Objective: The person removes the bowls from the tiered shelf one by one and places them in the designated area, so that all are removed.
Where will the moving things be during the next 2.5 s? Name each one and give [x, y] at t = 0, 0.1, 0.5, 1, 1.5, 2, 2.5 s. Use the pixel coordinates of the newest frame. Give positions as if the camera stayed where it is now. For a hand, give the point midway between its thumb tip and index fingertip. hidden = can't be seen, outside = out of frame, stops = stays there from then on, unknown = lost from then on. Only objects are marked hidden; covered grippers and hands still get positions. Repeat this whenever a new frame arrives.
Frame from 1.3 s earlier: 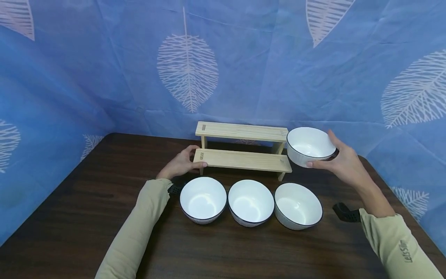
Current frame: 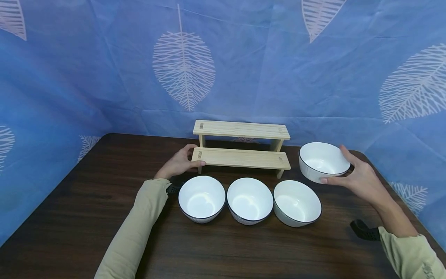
white bowl with dark rim: [324, 162] [325, 163] [330, 168] [333, 174] [337, 180] [338, 187] [340, 195]
right hand: [338, 160] [339, 161] [344, 166] [348, 171] [351, 177] [353, 185] [356, 190]

